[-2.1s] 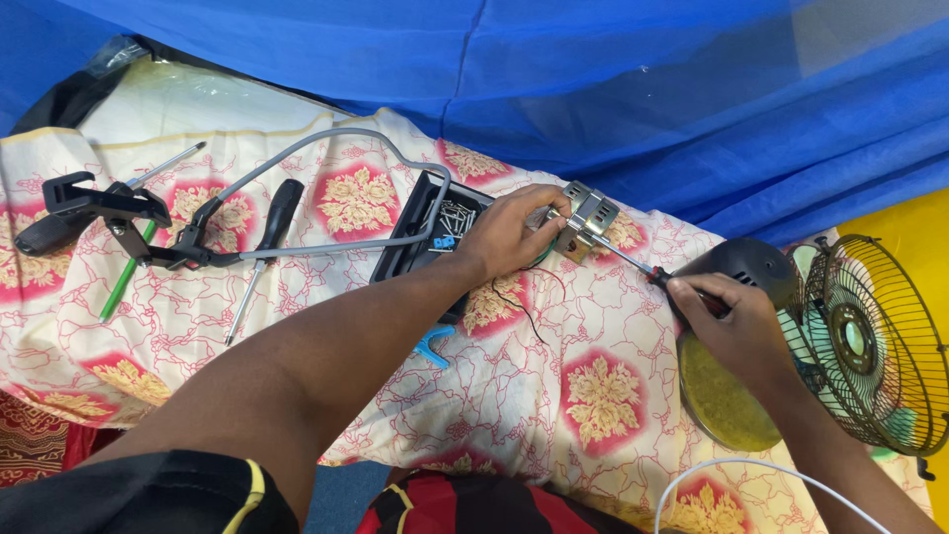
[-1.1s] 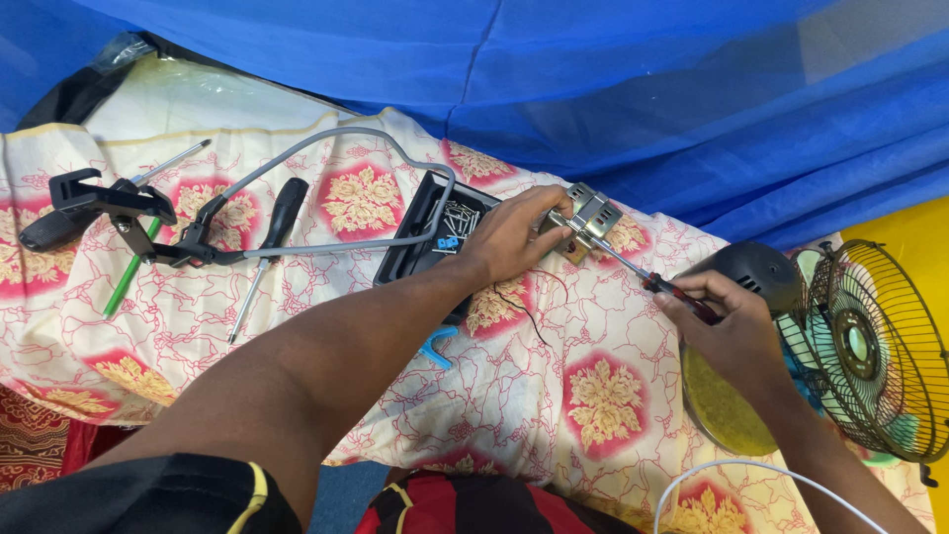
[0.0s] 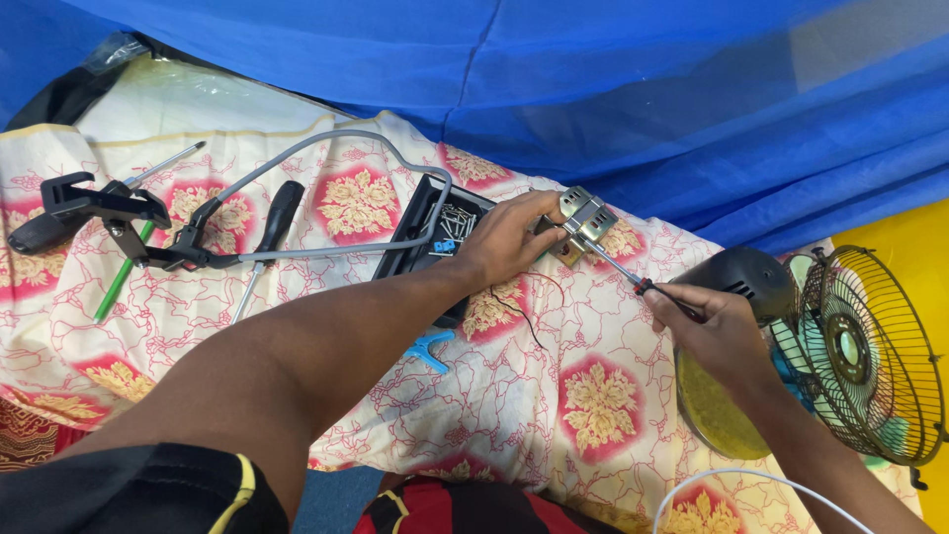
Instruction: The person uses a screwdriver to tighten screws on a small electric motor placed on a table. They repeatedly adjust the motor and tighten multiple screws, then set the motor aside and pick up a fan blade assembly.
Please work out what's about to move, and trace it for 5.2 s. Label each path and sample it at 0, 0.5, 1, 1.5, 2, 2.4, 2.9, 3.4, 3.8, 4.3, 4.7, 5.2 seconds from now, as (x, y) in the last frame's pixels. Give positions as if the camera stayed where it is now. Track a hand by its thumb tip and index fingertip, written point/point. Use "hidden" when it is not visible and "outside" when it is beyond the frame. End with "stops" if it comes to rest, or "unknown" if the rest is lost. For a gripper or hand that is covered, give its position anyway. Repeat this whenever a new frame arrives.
small metal electric motor: (581, 224) (581, 224) (583, 223) (579, 224) (587, 223) (583, 224) (587, 243) (568, 248) stops
red and black handled screwdriver: (645, 286) (636, 296) (639, 290) (634, 301) (653, 302) (643, 324) (636, 324) (627, 317) stops
left hand: (562, 236)/(555, 219) (562, 236)/(556, 219) (563, 235)/(557, 218) (561, 238)/(554, 218) (572, 217)/(569, 169) (572, 229)/(579, 182) (555, 277)/(587, 200) (553, 285)/(575, 207) (483, 205)/(479, 205) (439, 215)/(451, 187) (450, 219)/(473, 185) (453, 221)/(469, 189)
right hand: (654, 303)/(646, 298) (659, 290)/(626, 309) (638, 299)/(637, 282) (649, 290)/(626, 304) (656, 320)/(654, 302) (627, 338)/(655, 311) (625, 334)/(648, 314) (585, 296)/(625, 242) (588, 287)/(607, 241) stops

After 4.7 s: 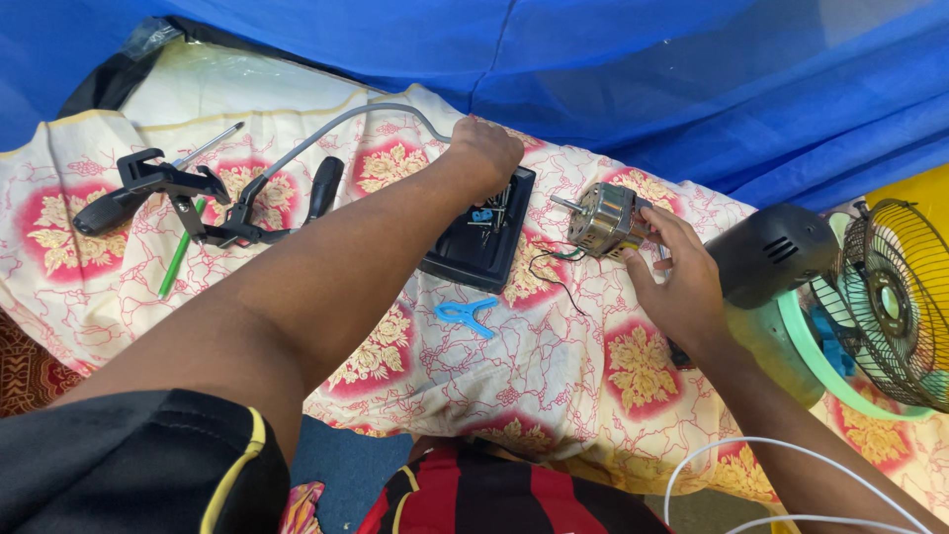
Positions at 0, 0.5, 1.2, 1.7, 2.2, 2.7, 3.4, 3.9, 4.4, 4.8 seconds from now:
left hand: (481, 194)/(502, 159) (484, 195)/(499, 163) (474, 182)/(491, 190) (482, 167)/(494, 161) (483, 177)/(489, 160) (494, 197)/(493, 180) (499, 181)/(500, 176) (487, 205)/(500, 201) (497, 197)/(511, 179) (500, 202)/(508, 201)
right hand: (628, 256)/(645, 206) (629, 255)/(647, 206) (634, 252)/(646, 204) (637, 250)/(645, 205) (634, 252)/(638, 205) (635, 251)/(637, 207) (635, 253)/(637, 208) (636, 253)/(639, 209) (639, 256)/(644, 213) (648, 254)/(653, 213)

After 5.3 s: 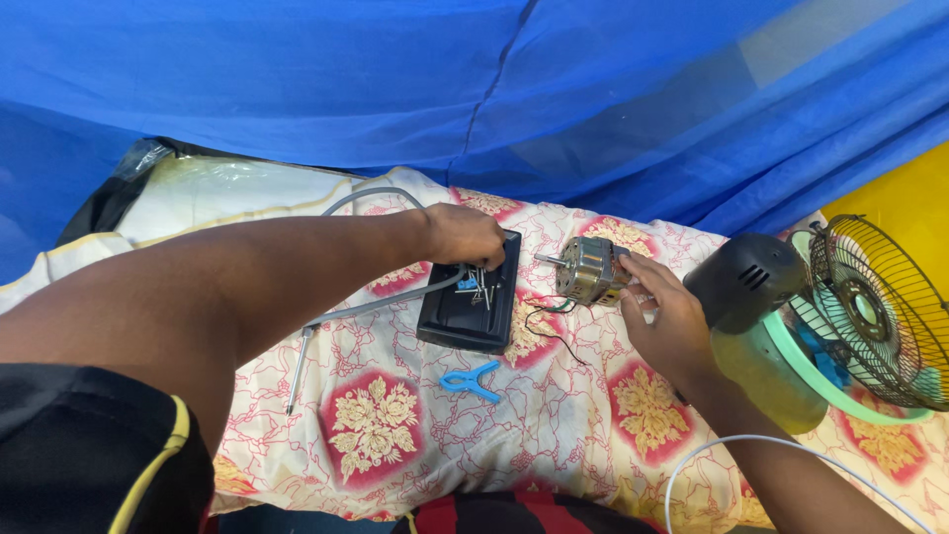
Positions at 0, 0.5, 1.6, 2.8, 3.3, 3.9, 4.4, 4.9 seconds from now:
long silver screw: hidden hidden (587, 234) (602, 290) (608, 296) (590, 288) hidden hidden
left hand: (475, 263)/(483, 267) (475, 256)/(476, 257) (592, 243)/(591, 229) (593, 296)/(588, 287) (598, 305)/(594, 297) (582, 301)/(572, 280) (597, 300)/(596, 281) (584, 293)/(626, 261)
right hand: (624, 296)/(623, 256) (624, 289)/(625, 250) (633, 282)/(633, 271) (616, 294)/(618, 283) (623, 295)/(631, 291) (604, 310)/(610, 286) (619, 307)/(621, 301) (634, 320)/(634, 315)

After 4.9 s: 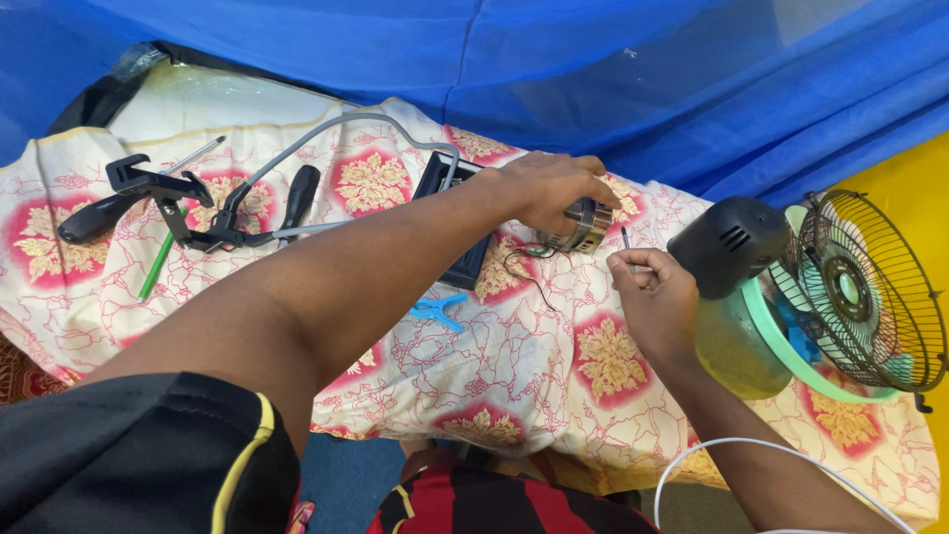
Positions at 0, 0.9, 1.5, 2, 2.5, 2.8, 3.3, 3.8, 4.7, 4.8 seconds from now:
small metal electric motor: (580, 221) (584, 237) (564, 253) (555, 248) (564, 253) (564, 255) stops
left hand: (569, 233)/(616, 206) (590, 253)/(601, 242) (595, 232)/(588, 217) (588, 244)/(586, 233) (599, 248)/(599, 235) (593, 243)/(588, 233) (592, 238)/(587, 230) (593, 243)/(587, 234) (599, 237)/(588, 220) (597, 237)/(585, 219)
right hand: (614, 264)/(616, 261) (606, 259)/(604, 256) (598, 260)/(597, 256) (589, 260)/(593, 254) (595, 259)/(596, 253) (595, 256)/(596, 249) (595, 256)/(592, 254) (589, 255)/(591, 251) (599, 250)/(601, 256) (599, 251)/(598, 254)

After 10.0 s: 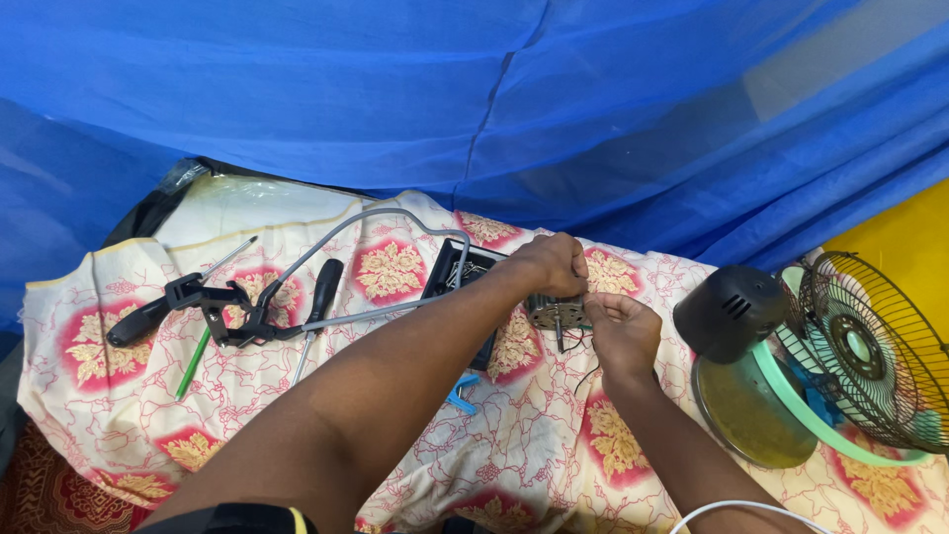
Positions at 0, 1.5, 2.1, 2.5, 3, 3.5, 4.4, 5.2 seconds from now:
left hand: (585, 290)/(578, 281) (576, 283)/(561, 269) (576, 283)/(564, 271) (575, 281)/(564, 271) (575, 284)/(562, 275) stops

